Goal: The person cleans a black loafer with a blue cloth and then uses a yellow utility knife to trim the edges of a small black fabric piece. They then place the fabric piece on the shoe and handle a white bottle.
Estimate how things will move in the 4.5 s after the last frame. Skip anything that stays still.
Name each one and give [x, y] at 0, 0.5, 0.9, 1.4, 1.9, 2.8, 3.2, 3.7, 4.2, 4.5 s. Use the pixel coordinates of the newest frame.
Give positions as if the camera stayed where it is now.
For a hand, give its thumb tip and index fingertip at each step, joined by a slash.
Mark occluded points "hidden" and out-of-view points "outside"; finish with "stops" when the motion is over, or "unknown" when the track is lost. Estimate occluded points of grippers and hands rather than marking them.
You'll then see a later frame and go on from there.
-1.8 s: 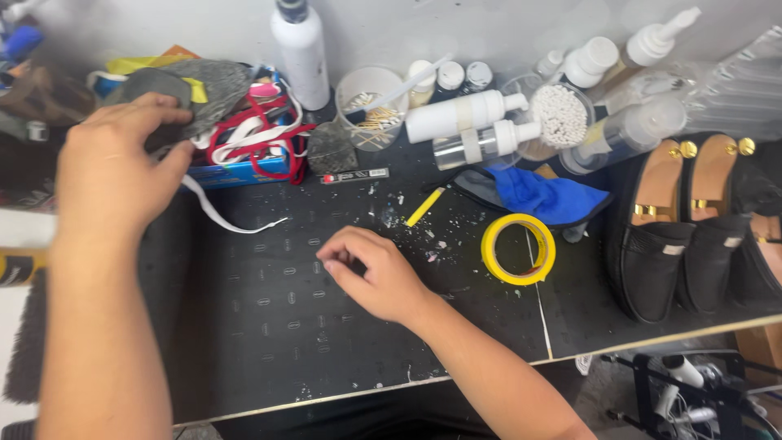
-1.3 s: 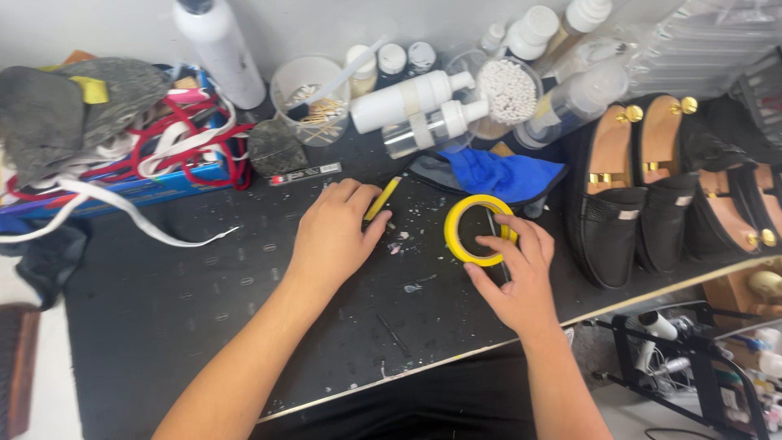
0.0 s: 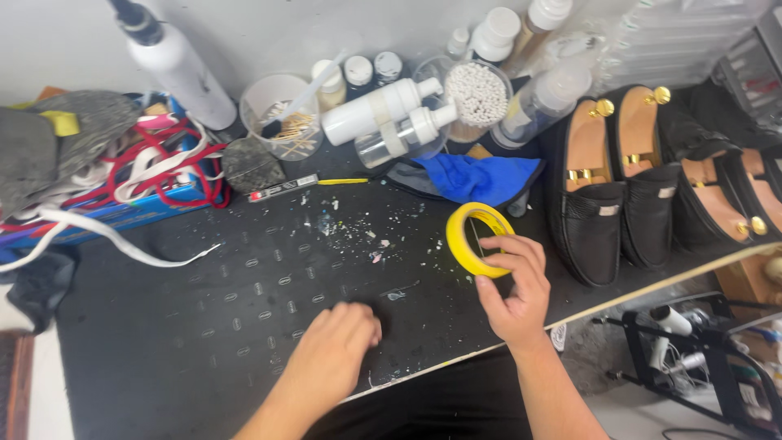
yellow tape roll: [480, 240] [487, 240] [500, 228] [492, 52] [490, 66] [487, 82] stops
black loafer with shoe tree: [588, 193] [588, 193] [588, 193] [588, 193] [588, 193] [588, 193] [588, 193] [591, 185] [613, 213] [438, 261]
round dark gray pad: [252, 165] [252, 165] [252, 165] [252, 165] [252, 165] [252, 165] [180, 147] [62, 117] [46, 135] [46, 135]
left hand: [368, 340]/[373, 329] [354, 111]/[349, 101] [371, 211]/[362, 173] [443, 427]/[447, 345] [493, 408]/[468, 312] [253, 185]/[224, 156] [176, 191]/[164, 191] [80, 162]/[74, 155] [230, 275]/[227, 248] [429, 335]/[316, 206]
right hand: [478, 275]/[487, 262] [483, 275]/[494, 261] [495, 268]/[506, 251] [476, 99]/[478, 79] [477, 118]/[476, 95] [422, 206]/[424, 185] [438, 207]/[441, 190] [539, 241]/[636, 213] [592, 303]/[603, 232] [524, 320]/[418, 281]

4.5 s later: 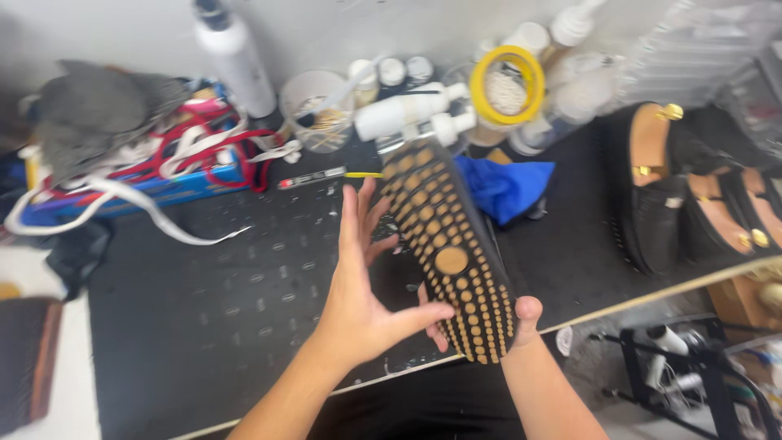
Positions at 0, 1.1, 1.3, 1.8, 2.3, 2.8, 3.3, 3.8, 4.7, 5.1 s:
black loafer with shoe tree: [452, 251] [331, 247] [331, 253] [337, 269] [342, 279] [328, 278] [343, 271] [344, 282] stops
blue cloth: [503, 187] [503, 187] [503, 187] [503, 187] [472, 186] [524, 196] [523, 207] [530, 208] stops
bundle of gray rags and red and white laces: [134, 132] [134, 132] [134, 132] [134, 132] [134, 132] [134, 132] [134, 132] [127, 152] [129, 169] [143, 165]
round dark gray pad: [104, 100] [104, 100] [104, 100] [104, 100] [104, 100] [104, 100] [104, 100] [104, 100] [63, 112] hidden
left hand: [447, 311]/[348, 186] [283, 286]/[245, 220] [277, 300]/[246, 236] [263, 260]/[249, 246] [252, 272]/[245, 254] [239, 278]/[239, 251] [253, 276]/[242, 263] [213, 163]/[195, 105] [136, 169]/[132, 132] [180, 178]/[159, 98]
right hand: [534, 304]/[431, 270] [374, 285]/[375, 226] [377, 273]/[377, 219] [382, 255]/[372, 233] [442, 200]/[450, 181] [541, 209]/[533, 195] [473, 217]/[479, 204] [479, 215]/[483, 203] stops

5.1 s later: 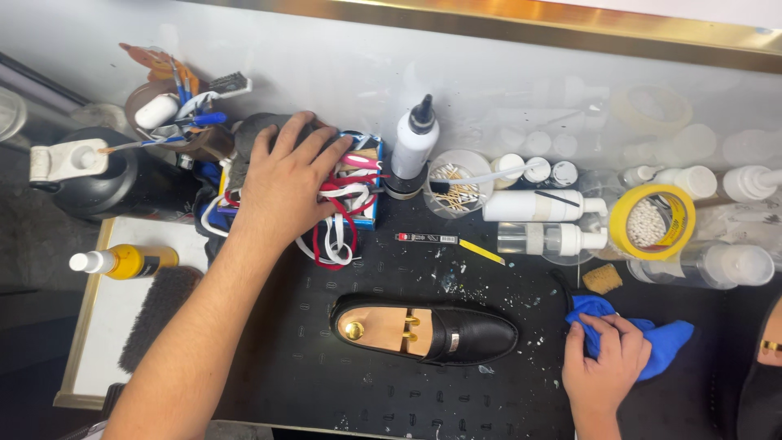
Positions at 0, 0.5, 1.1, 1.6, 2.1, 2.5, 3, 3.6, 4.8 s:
bundle of gray rags and red and white laces: [299, 177] [303, 176] [215, 207] [252, 294] [258, 293] [250, 285] [258, 283] stops
small black fabric piece: hidden hidden hidden [317, 163] [313, 159] [397, 242] [404, 301] [427, 303] [424, 300]
left hand: [329, 205]/[342, 140] [333, 173]/[330, 149] [260, 190]/[235, 151] [288, 300]/[285, 271] [305, 313]/[317, 261] [295, 281]/[304, 252] [421, 323]/[401, 275] [426, 306]/[426, 289] [421, 312]/[427, 281]
right hand: [576, 326]/[586, 317] [576, 330]/[588, 321] [576, 334]/[588, 324] [407, 257]/[399, 236] [331, 168]/[328, 155] [428, 236]/[409, 222] [440, 301]/[425, 274] [441, 309]/[438, 290] [431, 319]/[443, 291]

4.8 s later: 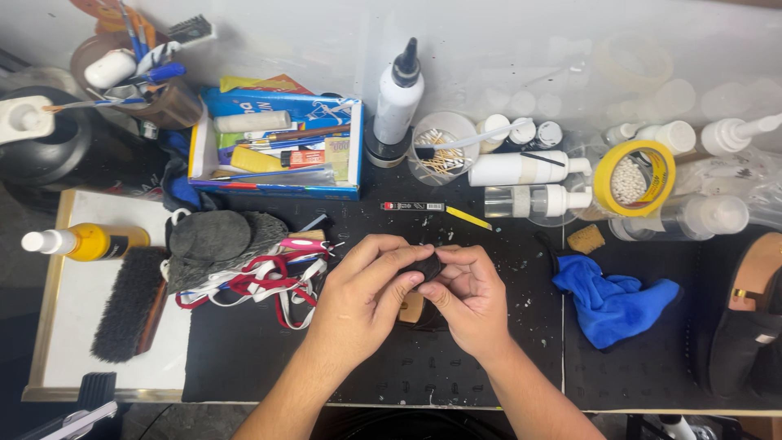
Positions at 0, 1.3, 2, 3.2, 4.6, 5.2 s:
yellow utility knife: [469, 218] [469, 218] [469, 218] [455, 226] [434, 266] [435, 271]
small black fabric piece: [423, 266] [447, 270] [430, 276] [403, 270] [396, 253] [396, 248]
left hand: [419, 279]/[424, 247] [434, 283]/[418, 276] [441, 296]/[431, 262] [430, 300]/[393, 271] [414, 265]/[375, 228] [409, 261]/[371, 226]
right hand: [427, 285]/[438, 257] [451, 282]/[461, 263] [446, 293]/[453, 277] [455, 231]/[454, 213] [431, 273]/[435, 255] [431, 277]/[434, 261]

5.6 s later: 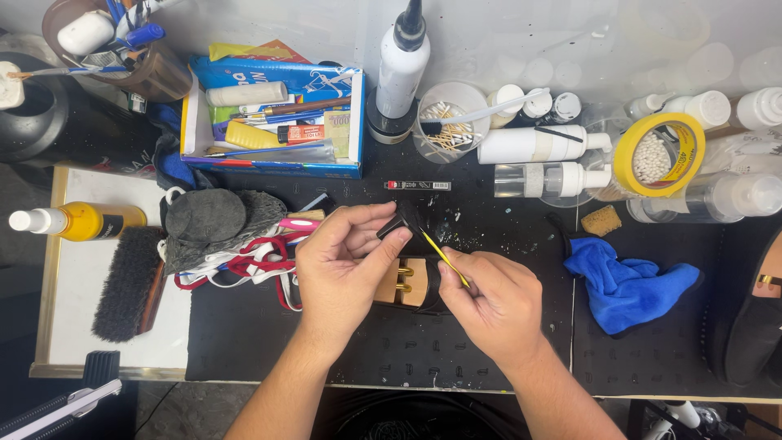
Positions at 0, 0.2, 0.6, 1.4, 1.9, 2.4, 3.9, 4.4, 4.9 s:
yellow utility knife: [445, 258] [449, 258] [443, 252] [444, 253] [508, 242] [516, 268] [520, 260] [508, 277] [515, 284]
small black fabric piece: [401, 220] [400, 220] [400, 220] [395, 218] [437, 238] [446, 248] [440, 256] stops
left hand: [402, 235]/[391, 207] [403, 236]/[390, 206] [403, 236]/[392, 208] [392, 230]/[381, 203] [429, 256]/[418, 221] [437, 272]/[431, 252] [433, 240]/[438, 241] [432, 236]/[436, 237] [423, 231]/[435, 234]
right hand: [442, 266]/[446, 250] [446, 262]/[450, 250] [440, 257]/[445, 243] [441, 257]/[445, 246] [467, 261]/[482, 264] [455, 267]/[501, 282] [457, 265]/[504, 276] [448, 267]/[498, 281] [454, 266]/[500, 285]

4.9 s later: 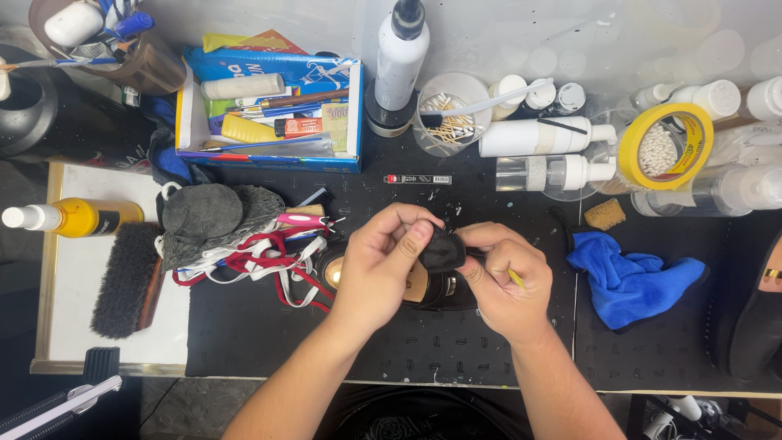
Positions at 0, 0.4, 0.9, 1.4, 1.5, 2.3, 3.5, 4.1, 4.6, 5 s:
yellow utility knife: [516, 279] [510, 269] [439, 215] [434, 217] [434, 217] [424, 228] [507, 223] [508, 217] [519, 212] [533, 221]
small black fabric piece: [441, 251] [442, 228] [405, 212] [402, 212] [402, 212] [399, 200] [433, 231] [441, 251] [457, 245] [461, 259]
left hand: [423, 224]/[435, 227] [434, 234]/[420, 226] [405, 206]/[400, 200] [402, 206]/[399, 195] [403, 207]/[399, 197] [395, 199]/[391, 191] [444, 255]/[432, 213] [441, 265]/[441, 232] [445, 235]/[448, 217] [442, 236]/[452, 236]
right hand: [454, 260]/[501, 279] [463, 243]/[505, 267] [446, 225]/[448, 224] [435, 226]/[439, 223] [435, 227]/[439, 224] [424, 237]/[430, 240] [450, 238]/[490, 239] [464, 243]/[495, 238] [474, 233]/[501, 237] [491, 254]/[519, 250]

